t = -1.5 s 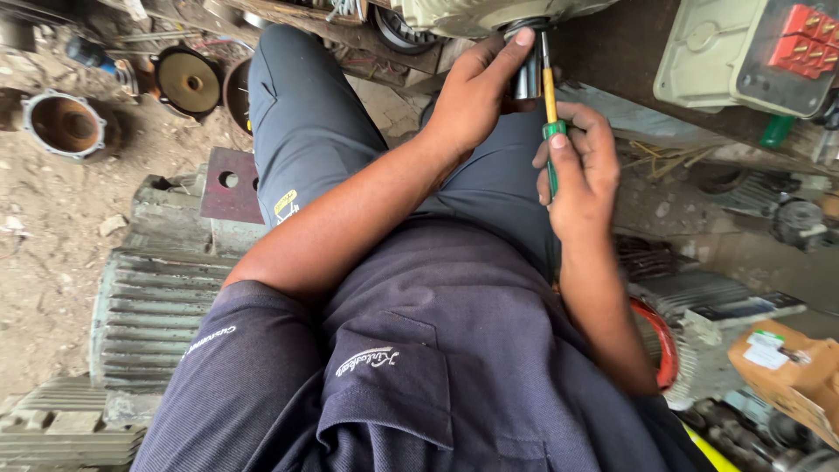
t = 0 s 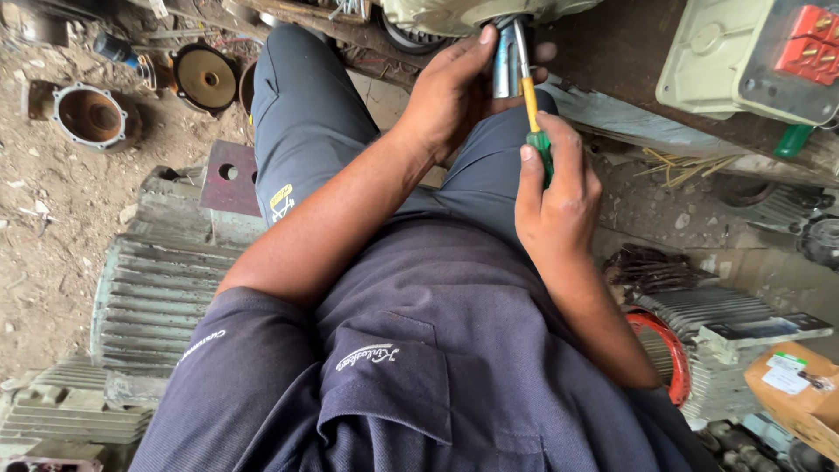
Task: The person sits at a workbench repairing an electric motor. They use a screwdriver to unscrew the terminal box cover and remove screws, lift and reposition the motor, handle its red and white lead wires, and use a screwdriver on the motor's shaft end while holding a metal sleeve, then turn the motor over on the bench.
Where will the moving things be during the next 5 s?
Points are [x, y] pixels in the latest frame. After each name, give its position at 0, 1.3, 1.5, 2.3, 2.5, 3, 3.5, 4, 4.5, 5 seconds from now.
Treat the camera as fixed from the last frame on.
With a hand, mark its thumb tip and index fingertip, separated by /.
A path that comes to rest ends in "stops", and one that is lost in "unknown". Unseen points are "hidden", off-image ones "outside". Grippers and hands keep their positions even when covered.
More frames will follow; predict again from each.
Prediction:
green-handled screwdriver with yellow sleeve: [532, 113] [487, 132] [502, 121] [530, 118] [538, 121] [500, 107] [497, 104] [548, 94] [519, 105] [548, 114]
left hand: [484, 29]/[529, 35] [484, 32]/[538, 35] [494, 38]/[542, 40] [497, 37]/[546, 37] [485, 37]/[542, 35] [508, 37]/[549, 51] [499, 52]/[544, 57] [504, 47]/[545, 50] [509, 26]/[552, 49] [495, 22]/[542, 29]
right hand: [528, 147]/[542, 114] [488, 167]/[500, 140] [504, 153]/[513, 130] [532, 155]/[541, 124] [542, 160]/[549, 127] [502, 147]/[509, 110] [488, 145]/[505, 110] [545, 141]/[563, 101] [515, 152]/[523, 106] [549, 160]/[558, 120]

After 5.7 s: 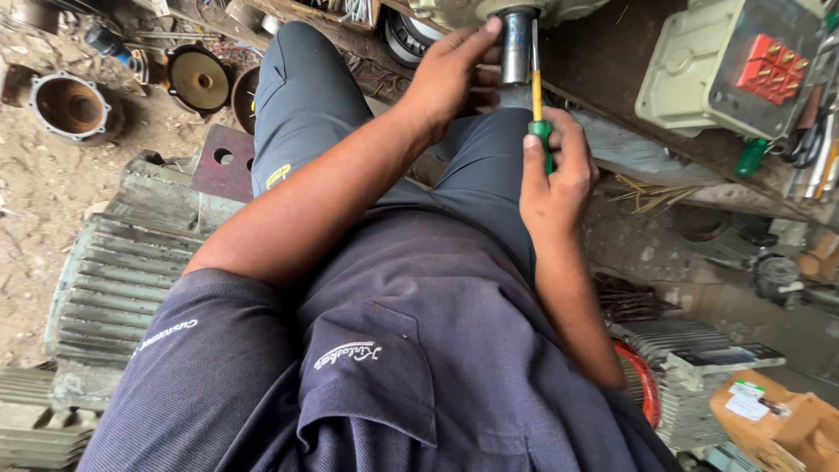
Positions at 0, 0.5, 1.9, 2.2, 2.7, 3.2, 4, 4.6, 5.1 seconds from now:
green-handled screwdriver with yellow sleeve: [537, 105] [539, 106] [550, 98] [553, 94] [554, 97] [551, 95] [547, 95] [546, 97] [543, 101]
left hand: [493, 24]/[502, 43] [495, 18]/[501, 51] [506, 28]/[520, 49] [523, 45]/[516, 57] [516, 49]/[519, 60] [509, 49]/[521, 58] [514, 48]/[510, 59] [500, 51]/[511, 55] [500, 83]/[487, 34]
right hand: [534, 136]/[545, 113] [534, 137]/[545, 113] [544, 128]/[558, 100] [546, 127]/[561, 97] [549, 127]/[562, 99] [544, 126]/[560, 96] [542, 128]/[557, 96] [540, 130]/[553, 100] [537, 129]/[552, 102]

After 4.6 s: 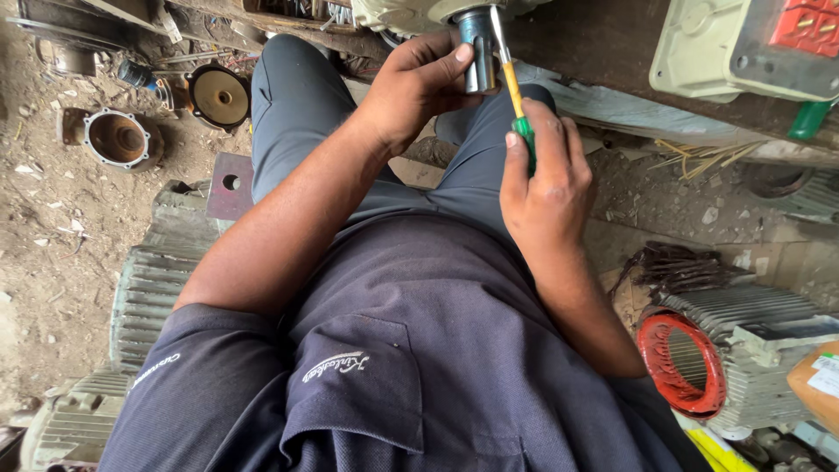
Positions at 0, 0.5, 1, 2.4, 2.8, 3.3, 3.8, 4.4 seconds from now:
left hand: [464, 51]/[482, 50] [469, 86]/[453, 31] [472, 85]/[455, 24] [482, 71]/[462, 84] [486, 68]/[469, 81] [473, 66]/[477, 80] [470, 66]/[476, 82] [492, 61]/[478, 71]

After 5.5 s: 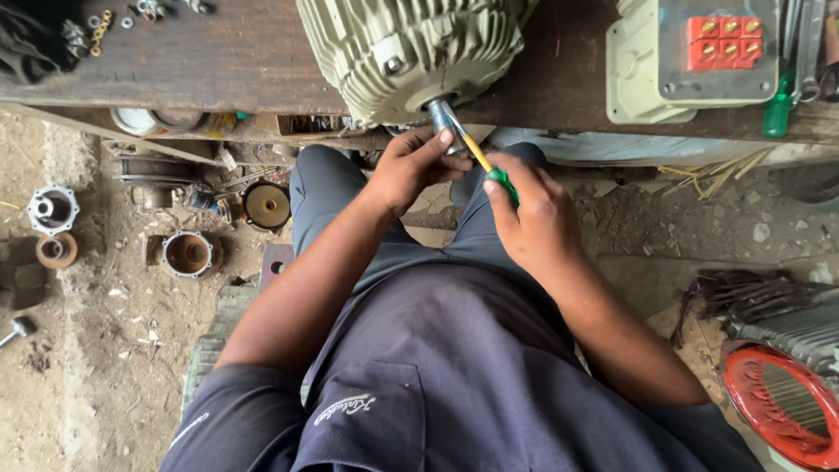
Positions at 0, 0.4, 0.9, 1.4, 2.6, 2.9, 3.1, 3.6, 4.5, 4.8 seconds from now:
left hand: [446, 130]/[461, 139] [445, 134]/[461, 139] [447, 135]/[462, 142] [449, 133]/[464, 142] [442, 135]/[456, 143] [450, 135]/[456, 145] [453, 138]/[457, 152] [456, 134]/[453, 152] [468, 140]/[458, 157] [470, 141]/[465, 156]

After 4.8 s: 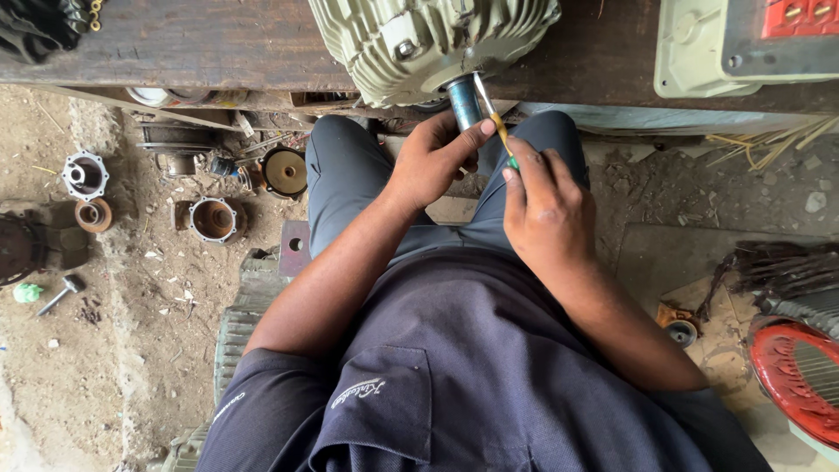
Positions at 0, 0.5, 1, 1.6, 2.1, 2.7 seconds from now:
green-handled screwdriver with yellow sleeve: [503, 138] [502, 133] [544, 161] [551, 162] [572, 152] [586, 110]
left hand: [488, 126]/[484, 138] [480, 121]/[474, 135] [457, 119]/[481, 128] [472, 104]/[478, 114] [463, 186]/[505, 160] [488, 202]/[490, 191]
right hand: [508, 172]/[510, 140] [508, 164]/[512, 137] [555, 197]/[561, 173] [561, 195]/[569, 173] [581, 187]/[590, 165] [608, 155]/[601, 123]

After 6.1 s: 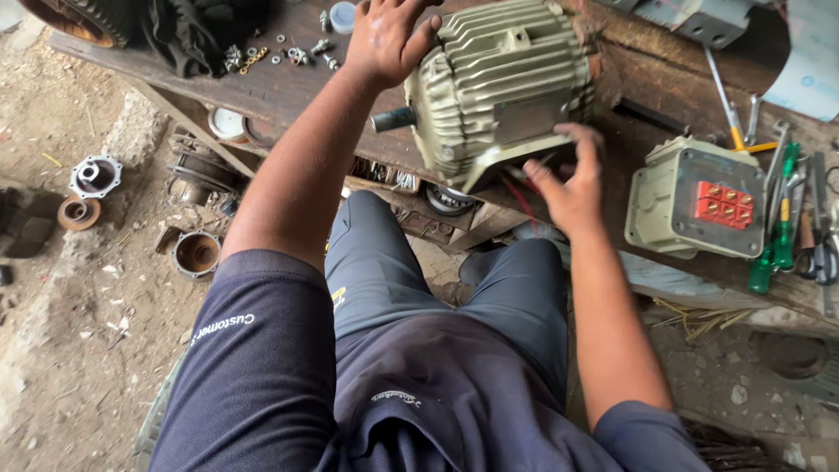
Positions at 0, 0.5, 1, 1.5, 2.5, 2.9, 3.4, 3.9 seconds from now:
pale green finned electric motor: [505, 92] [508, 108] [507, 117] [505, 122] [509, 110] [500, 111] stops
left hand: [437, 24]/[434, 0] [409, 75]/[412, 31] [407, 82]/[408, 79] [398, 121]/[399, 117] [390, 118]/[388, 112] [396, 120]/[391, 107] [384, 130]/[392, 102] [402, 136]/[397, 101]
right hand: [529, 166]/[564, 127] [504, 194]/[514, 176] [497, 194]/[512, 179] [505, 206]/[518, 185] [536, 176]/[548, 168] stops

